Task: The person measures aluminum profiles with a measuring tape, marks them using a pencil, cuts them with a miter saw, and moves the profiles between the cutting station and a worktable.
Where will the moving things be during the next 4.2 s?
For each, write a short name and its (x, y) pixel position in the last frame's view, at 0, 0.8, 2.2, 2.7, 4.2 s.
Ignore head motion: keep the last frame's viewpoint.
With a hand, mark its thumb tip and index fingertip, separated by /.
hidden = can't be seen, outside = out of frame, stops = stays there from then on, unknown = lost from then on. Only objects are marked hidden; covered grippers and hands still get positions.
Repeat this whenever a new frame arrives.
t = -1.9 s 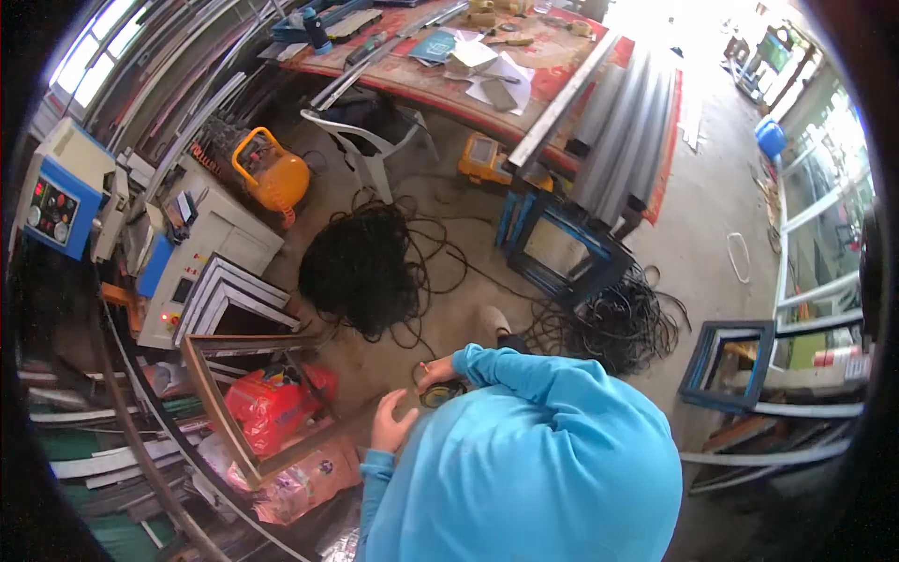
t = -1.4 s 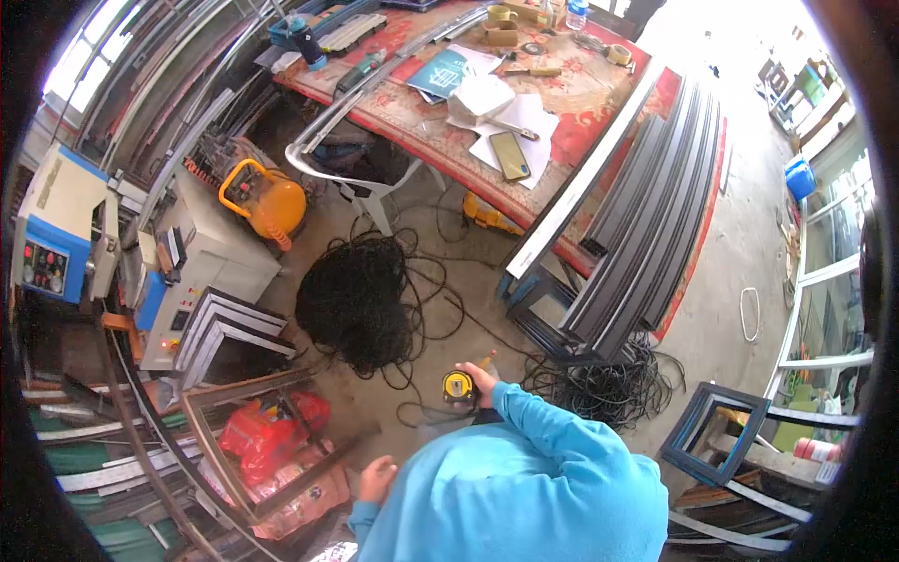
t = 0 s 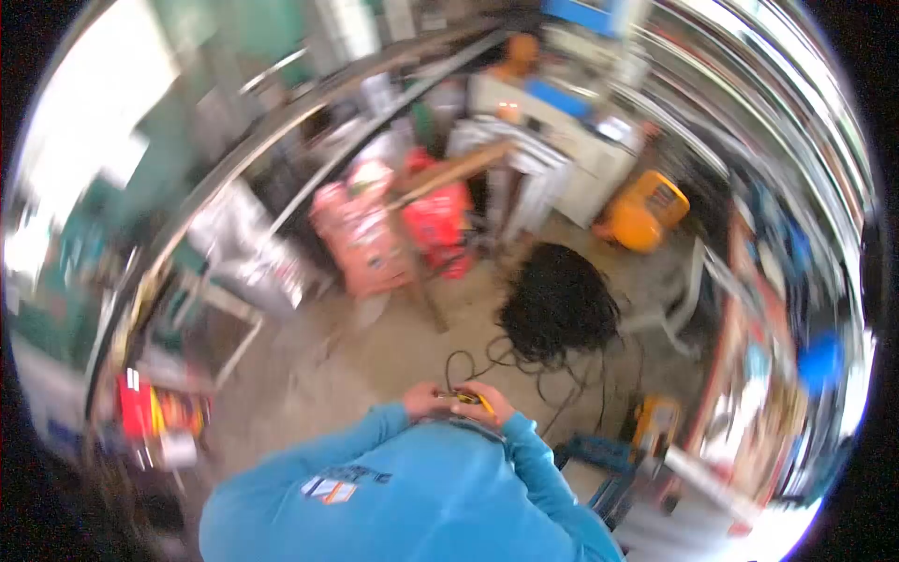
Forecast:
yellow and black tape measure: (465, 399) (314, 364) (140, 261) (139, 254) (142, 254)
yellow pencil: (485, 403) (318, 355) hidden (151, 248) (150, 253)
long black aluminum profile with white film: hidden (108, 336) (108, 336) (108, 336) (102, 362)
left hand: (449, 399)/(445, 397) (232, 414)/(245, 419) (115, 330)/(122, 333) (114, 328)/(120, 330) (104, 364)/(98, 355)
right hand: (455, 409)/(454, 390) (311, 379)/(308, 370) (159, 259)/(159, 256) (148, 260)/(151, 254) (148, 261)/(144, 250)

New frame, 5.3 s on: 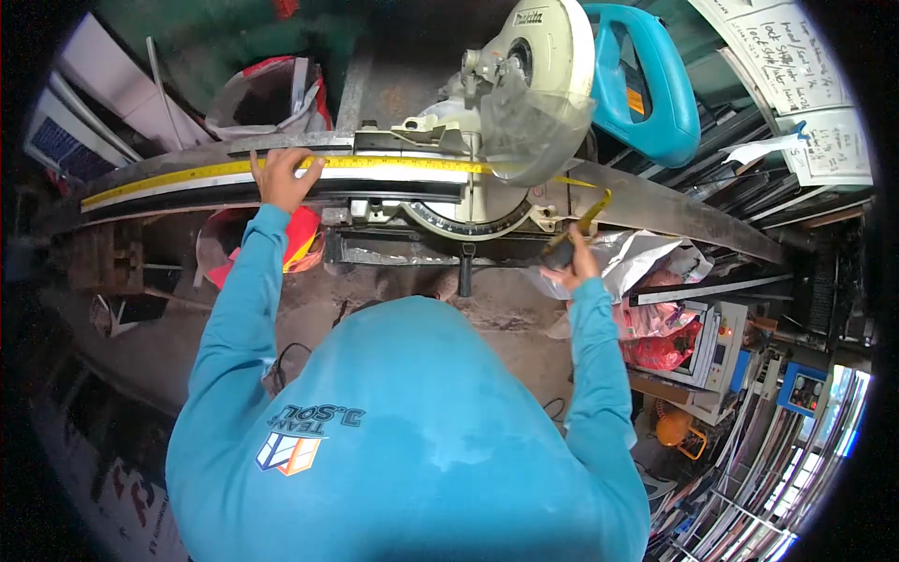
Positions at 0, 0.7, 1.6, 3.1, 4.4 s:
yellow and black tape measure: (559, 251) (496, 198) (499, 201) hidden hidden
yellow pencil: hidden (510, 239) (567, 235) (505, 198) (492, 191)
left hand: (320, 164)/(311, 159) (321, 163)/(311, 158) (425, 167)/(414, 162) stops
right hand: (575, 226)/(566, 231) (513, 204)/(524, 187) (515, 192)/(516, 180) (472, 183)/(473, 179) (471, 182)/(474, 178)

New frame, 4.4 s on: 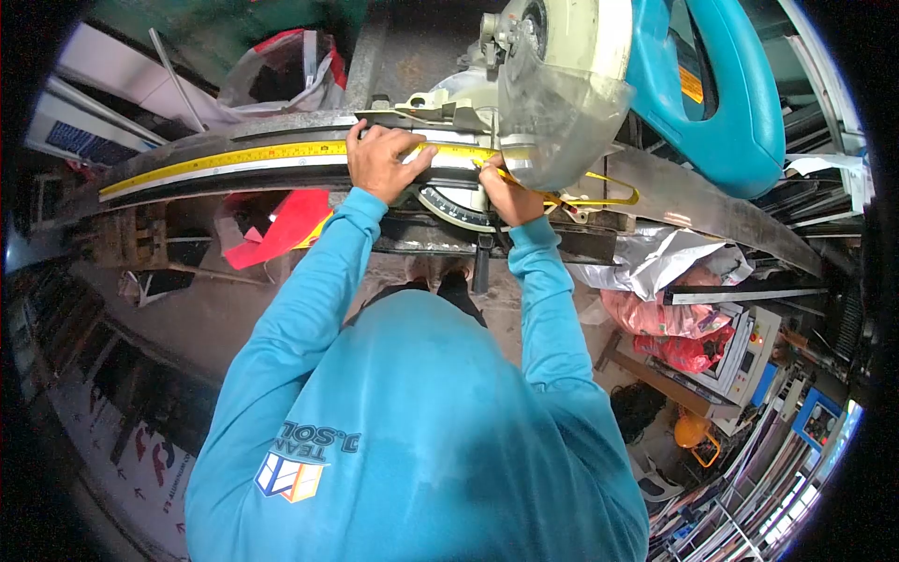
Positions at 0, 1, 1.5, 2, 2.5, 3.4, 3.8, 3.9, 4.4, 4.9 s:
yellow and black tape measure: hidden (517, 193) (520, 194) (511, 205) (532, 238) (502, 416) (497, 411) (498, 409) (540, 358) (539, 347)
yellow pencil: (511, 180) (559, 262) (534, 246) (499, 231) (504, 249) (511, 368) (512, 397) (517, 393) (543, 365) (543, 360)
long black aluminum profile with white film: (288, 166) (300, 167) (289, 168) (245, 166) (240, 171) (307, 187) stops
left hand: (433, 151)/(421, 144) (432, 152)/(421, 144) (432, 151)/(421, 145) (425, 149)/(415, 143) (416, 143)/(413, 139) (403, 265)/(394, 253) (387, 279)/(384, 272) (385, 282)/(380, 274) (414, 304)/(403, 284) (438, 306)/(429, 294)
right hand: (486, 169)/(491, 163) (567, 209)/(568, 197) (536, 221)/(579, 209) (495, 214)/(547, 185) (493, 236)/(553, 215) (496, 399)/(483, 397) (490, 385)/(478, 385) (492, 384)/(483, 383) (532, 354)/(538, 340) (533, 348)/(540, 328)

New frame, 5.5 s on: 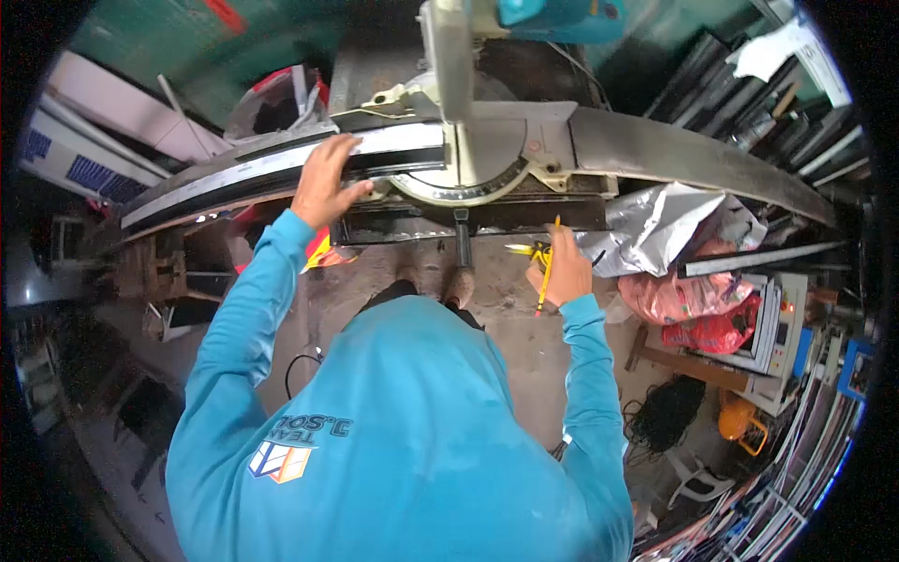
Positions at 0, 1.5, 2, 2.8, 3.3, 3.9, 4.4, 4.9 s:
yellow and black tape measure: (542, 254) (507, 220) stops
yellow pencil: (548, 267) (689, 132) outside (550, 73) (549, 76) (549, 77) (576, 62) outside
long black aluminum profile with white film: (278, 167) (252, 165) (254, 163) (265, 161) (266, 161) (266, 159) (266, 160) (257, 164)
miter saw with teal handle: (480, 35) (480, 35) (484, 17) (480, 82) (479, 83) (481, 85) (482, 83) (479, 67)
left hand: (368, 185)/(360, 142) (346, 159)/(330, 132) (352, 156)/(330, 135) stops
right hand: (535, 264)/(550, 228) (638, 61)/(633, 54) outside (496, 36)/(520, 50) (499, 36)/(522, 47) (498, 38)/(526, 53) (519, 14)/(531, 45) outside/(525, 26)

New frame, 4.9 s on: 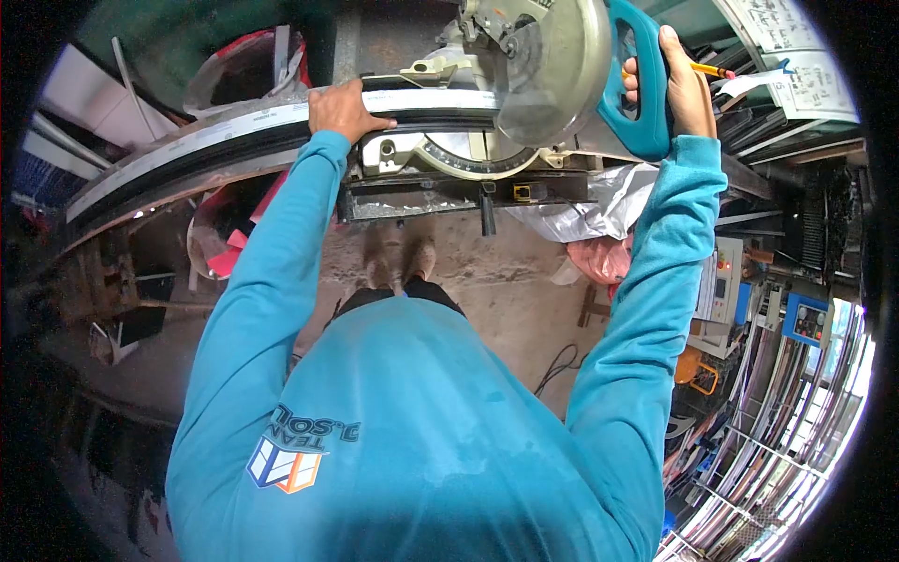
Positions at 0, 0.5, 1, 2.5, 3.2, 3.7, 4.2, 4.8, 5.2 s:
yellow pencil: (709, 70) (688, 106) (690, 102) (640, 178) (620, 192) (643, 159) (561, 145) (491, 140) (615, 184)
long black aluminum profile with white film: (274, 125) (277, 124) (277, 123) (269, 127) (276, 124) (276, 122) (282, 122) (298, 118) (342, 103)
miter saw with teal handle: (573, 67) (566, 80) (568, 81) (551, 99) (548, 108) (560, 100) (595, 60) (603, 41) (603, 41)
right hand: (665, 31)/(633, 56) (663, 61)/(630, 79) (662, 58)/(628, 77) (635, 123)/(605, 127) (622, 139)/(600, 131) (638, 112)/(611, 114) outside (485, 121)/(500, 104) (629, 160)/(636, 159)

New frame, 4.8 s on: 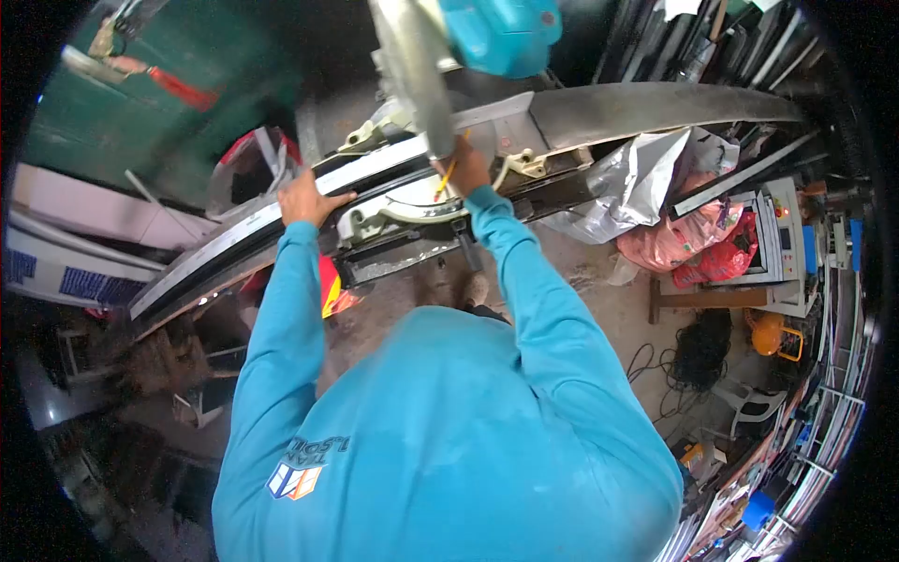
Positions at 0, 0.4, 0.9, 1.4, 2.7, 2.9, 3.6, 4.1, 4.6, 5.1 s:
yellow pencil: (444, 178) (584, 177) (609, 240) hidden (650, 489) (659, 533) (683, 538) (700, 528) (706, 513) (713, 508)
long black aluminum profile with white film: (270, 219) (299, 196) (286, 212) (310, 223) (695, 499) (679, 518) (698, 525) (713, 523) (723, 518) (715, 518)
left hand: (348, 199)/(312, 180) (349, 195)/(316, 177) (349, 196)/(315, 183) (298, 251)/(284, 230) (667, 526)/(698, 505) (649, 485)/(671, 465) (714, 449)/(716, 441) (725, 486)/(725, 481) (735, 486)/(729, 487) (722, 492)/(717, 494)
right hand: (431, 163)/(441, 140) (591, 144)/(603, 138) (605, 235)/(613, 236) (528, 435)/(525, 440) (674, 485)/(676, 463) (672, 530)/(686, 510) (694, 532)/(700, 525) (709, 525)/(703, 521) (712, 510)/(709, 507) (719, 504)/(714, 503)

